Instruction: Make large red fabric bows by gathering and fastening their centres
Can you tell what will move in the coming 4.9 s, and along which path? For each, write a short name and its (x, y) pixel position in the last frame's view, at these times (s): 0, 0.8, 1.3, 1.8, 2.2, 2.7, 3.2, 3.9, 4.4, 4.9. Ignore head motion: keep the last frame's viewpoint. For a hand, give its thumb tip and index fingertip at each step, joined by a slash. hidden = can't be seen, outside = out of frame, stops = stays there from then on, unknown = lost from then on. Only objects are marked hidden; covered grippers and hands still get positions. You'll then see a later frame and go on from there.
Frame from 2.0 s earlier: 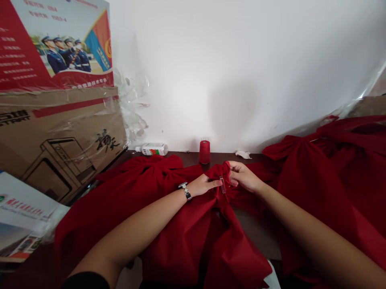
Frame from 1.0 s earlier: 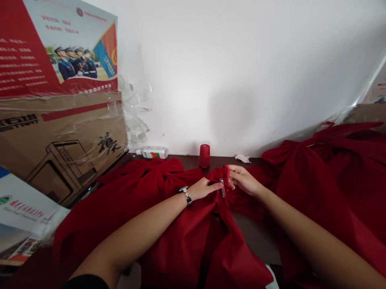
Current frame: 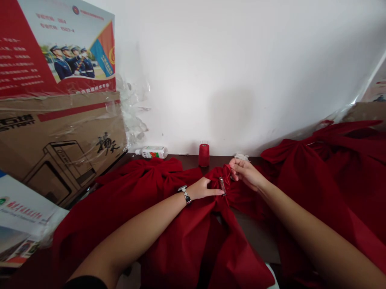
sewing needle with red thread: (230, 166) (246, 163) (262, 151) (260, 154) (236, 159) (232, 166) (231, 166) hidden hidden hidden
left hand: (224, 193)/(227, 176) (226, 193)/(225, 179) (225, 191)/(223, 187) (226, 190)/(226, 183) (222, 184)/(212, 188) (224, 187)/(225, 177) (222, 184)/(226, 176) (223, 185)/(226, 179) stops
right hand: (230, 164)/(233, 168) (247, 164)/(250, 166) (264, 150)/(264, 153) (262, 153)/(261, 155) (238, 160)/(238, 163) (229, 172)/(232, 174) (228, 171)/(229, 173) (226, 169)/(228, 172) (227, 174)/(228, 177) (226, 172)/(227, 177)

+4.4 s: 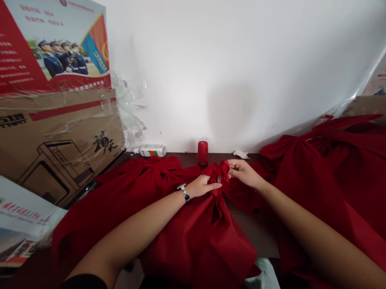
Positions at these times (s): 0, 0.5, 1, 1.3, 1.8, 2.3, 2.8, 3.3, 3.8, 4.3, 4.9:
left hand: (222, 185)/(225, 178) (223, 185)/(224, 179) (223, 186)/(226, 176) (223, 186)/(226, 178) (223, 187)/(226, 178) (223, 187)/(225, 180) (223, 190)/(226, 184) (221, 189)/(223, 186) stops

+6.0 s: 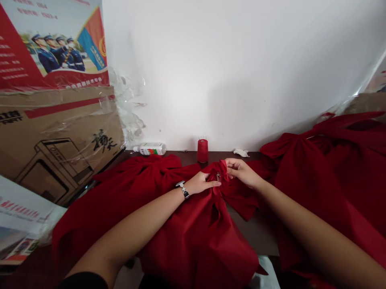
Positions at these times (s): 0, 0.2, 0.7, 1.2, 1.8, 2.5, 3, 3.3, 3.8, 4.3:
right hand: (224, 170)/(225, 172) (223, 171)/(226, 173) (223, 170)/(226, 173) (224, 170)/(226, 173) (225, 170)/(227, 173) (224, 173)/(228, 175) (226, 173)/(231, 176) (226, 173)/(230, 176) (230, 177)/(232, 181) (232, 177)/(233, 181)

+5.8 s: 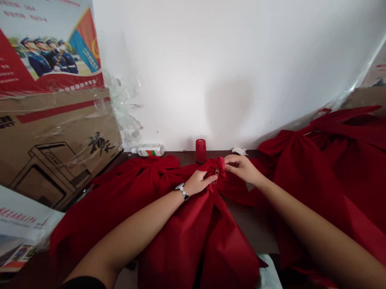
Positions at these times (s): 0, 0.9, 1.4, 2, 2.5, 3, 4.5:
sewing needle with red thread: hidden hidden hidden (217, 184) (254, 154) (246, 150) (214, 176)
left hand: (217, 175)/(219, 170) (216, 174)/(212, 178) (215, 173)/(207, 178) (208, 164)/(206, 168) (207, 163)/(202, 170) (210, 167)/(205, 173) (213, 175)/(210, 173)
right hand: (222, 167)/(223, 170) (221, 167)/(218, 168) (218, 170)/(214, 168) (216, 185)/(220, 186) (255, 154)/(253, 156) (246, 150)/(246, 147) (214, 178)/(215, 180)

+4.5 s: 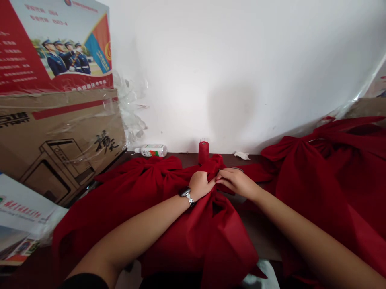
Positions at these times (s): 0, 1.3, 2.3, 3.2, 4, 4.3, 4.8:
right hand: (217, 181)/(217, 182) (219, 180)/(215, 180) (217, 180)/(217, 181) (218, 173)/(222, 173) (216, 174)/(221, 177) (217, 173)/(222, 177) (217, 175)/(222, 174)

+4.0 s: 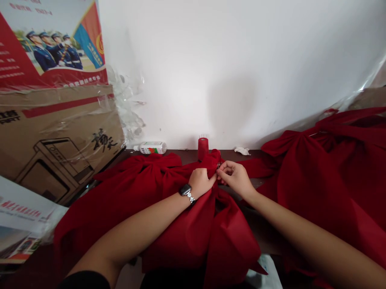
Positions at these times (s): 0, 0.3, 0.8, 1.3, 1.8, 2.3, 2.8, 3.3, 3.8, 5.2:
large red fabric bow with metal clip: (209, 209) (208, 209) (209, 209) (208, 209) (209, 214) (208, 213) (208, 213) (208, 213) (208, 213) (217, 210)
left hand: (216, 173)/(210, 174) (216, 174)/(210, 174) (218, 172)/(212, 176) (218, 175)/(215, 175) (217, 182)/(210, 183) (221, 181)/(221, 178) (220, 177)/(223, 169) (220, 176)/(224, 170) (220, 176)/(222, 171) (228, 172)/(229, 166)
right hand: (216, 170)/(220, 173) (216, 169)/(221, 173) (216, 171)/(221, 171) (221, 166)/(225, 170) (223, 167)/(222, 169) (225, 167)/(222, 167) (226, 166)/(222, 167) (224, 169)/(223, 170) (224, 170)/(223, 168) (229, 165)/(229, 165)

